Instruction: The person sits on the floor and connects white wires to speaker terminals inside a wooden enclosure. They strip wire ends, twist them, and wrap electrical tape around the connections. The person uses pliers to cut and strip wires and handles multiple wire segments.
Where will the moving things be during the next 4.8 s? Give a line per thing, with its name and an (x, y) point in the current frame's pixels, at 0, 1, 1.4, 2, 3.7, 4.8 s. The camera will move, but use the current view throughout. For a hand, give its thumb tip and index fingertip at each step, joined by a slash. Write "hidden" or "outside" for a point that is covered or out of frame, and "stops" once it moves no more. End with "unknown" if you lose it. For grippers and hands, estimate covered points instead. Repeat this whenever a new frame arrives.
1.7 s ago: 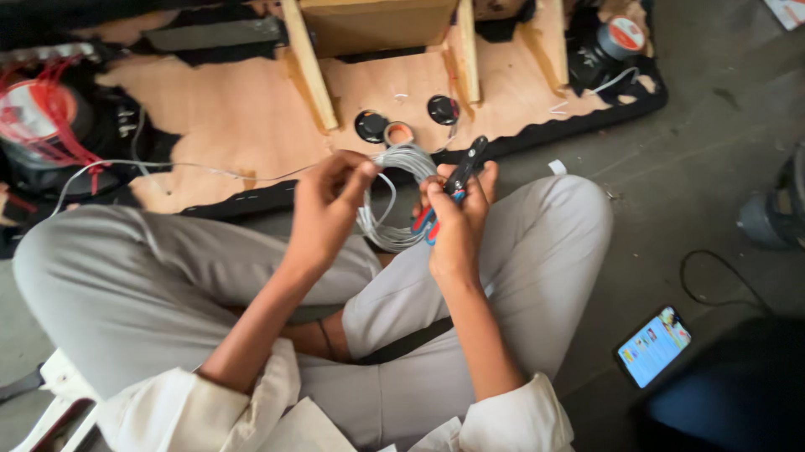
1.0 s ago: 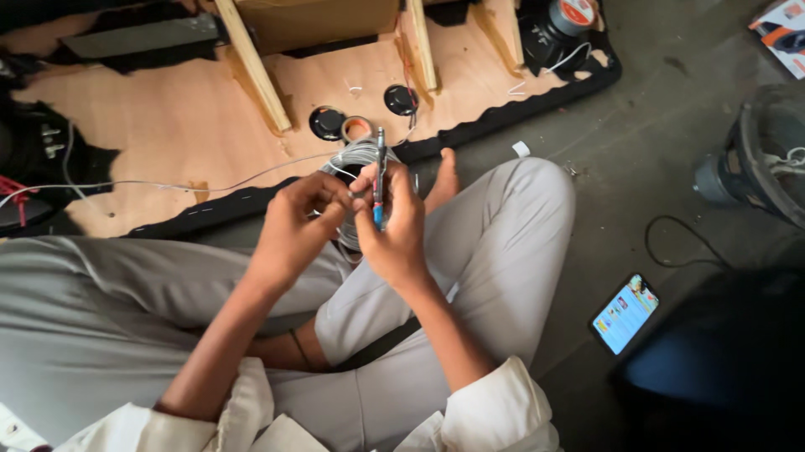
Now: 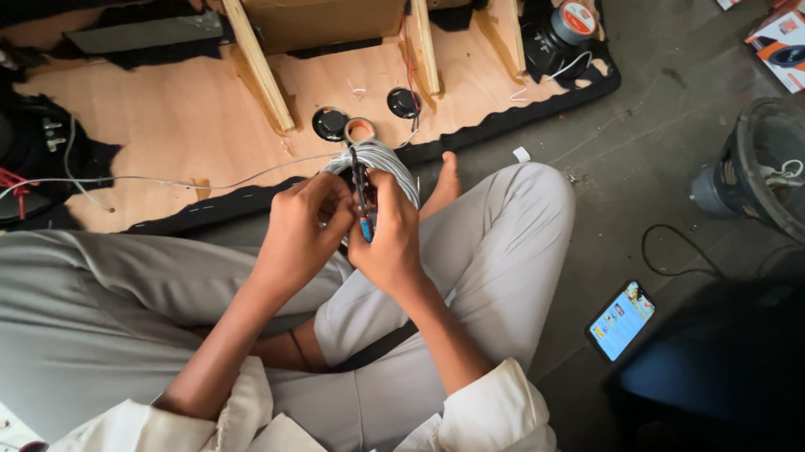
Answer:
red and blue handled pliers: (361, 195) (355, 228) (405, 210) (458, 97) (639, 63) (595, 74)
coil of white wire: (375, 169) (375, 169) (375, 169) (375, 169) (332, 189) (374, 138)
long white wire: (252, 177) (229, 217) (231, 205) (226, 192) hidden (297, 158)
left hand: (348, 205)/(344, 196) (355, 223)/(357, 220) (395, 200)/(398, 197) (360, 70)/(369, 79) (373, 148)/(370, 143) (386, 109)/(391, 82)
right hand: (358, 208)/(365, 175) (357, 243)/(366, 206) (409, 218)/(418, 189) (426, 108)/(441, 89) (600, 73)/(644, 50) (558, 97)/(586, 68)

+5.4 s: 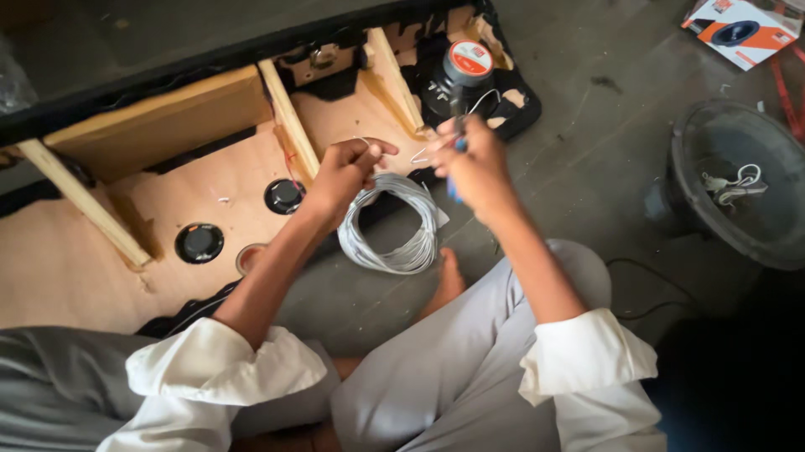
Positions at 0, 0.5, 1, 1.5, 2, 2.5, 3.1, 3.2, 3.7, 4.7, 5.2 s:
red and blue handled pliers: (458, 148) (391, 193) (393, 189) (395, 179) (447, 158) (389, 180) (389, 182) (394, 180) (527, 133) (481, 120) (466, 131)
long white wire: (358, 141) (322, 133) (334, 146) (345, 145) (328, 138) (287, 194) (284, 195) (283, 196) (324, 177) stops
short white speaker lead wire: (485, 97) (485, 97) (485, 97) (485, 97) (485, 97) (485, 97) (485, 97) (485, 97) (485, 97) (473, 66) (453, 97)
left hand: (378, 149)/(392, 153) (359, 134)/(363, 134) (367, 140)/(371, 141) (379, 148)/(376, 157) (364, 142)/(355, 152) (371, 158)/(370, 164) (370, 162)/(367, 167) (377, 166)/(372, 164) (399, 163)/(346, 123) (454, 73)/(462, 74) (461, 80)/(451, 71)
right hand: (439, 150)/(445, 139) (383, 200)/(377, 188) (379, 196)/(381, 190) (387, 200)/(390, 192) (429, 164)/(429, 151) (396, 199)/(395, 155) (398, 197)/(399, 177) (398, 197)/(400, 180) (506, 110)/(511, 111) (464, 102)/(456, 102) (446, 120)/(449, 123)

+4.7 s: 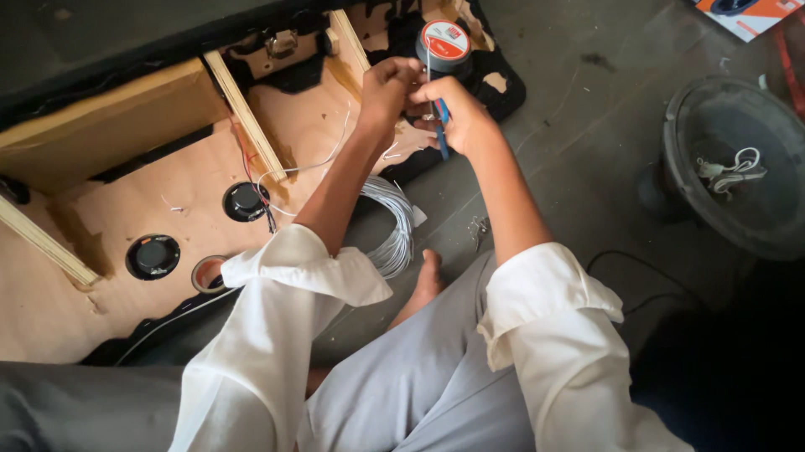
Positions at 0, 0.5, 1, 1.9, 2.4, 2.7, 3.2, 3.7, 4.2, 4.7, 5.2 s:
red and blue handled pliers: (438, 116) (424, 128) (447, 182) stops
short white speaker lead wire: (428, 60) (412, 93) (421, 87) (416, 96) (407, 92) (408, 95) (406, 102) (401, 101) (404, 103) (411, 96) (413, 97)
left hand: (409, 68)/(418, 69) (418, 75)/(407, 67) (417, 95)/(415, 94) (412, 72)/(411, 71) (403, 58)/(409, 65) (408, 63)/(409, 67) (405, 64)/(398, 65) (396, 70)/(395, 68) (398, 67)/(397, 68) (410, 61)/(413, 69) (413, 55)/(412, 66)
right hand: (421, 98)/(415, 99) (406, 119)/(410, 121) (426, 68)/(426, 70) (418, 64)/(447, 50) (411, 67)/(434, 35) (416, 72)/(436, 23) (416, 72)/(440, 16) (408, 71)/(450, 9) (409, 71)/outside (417, 72)/(437, 2) (414, 68)/outside

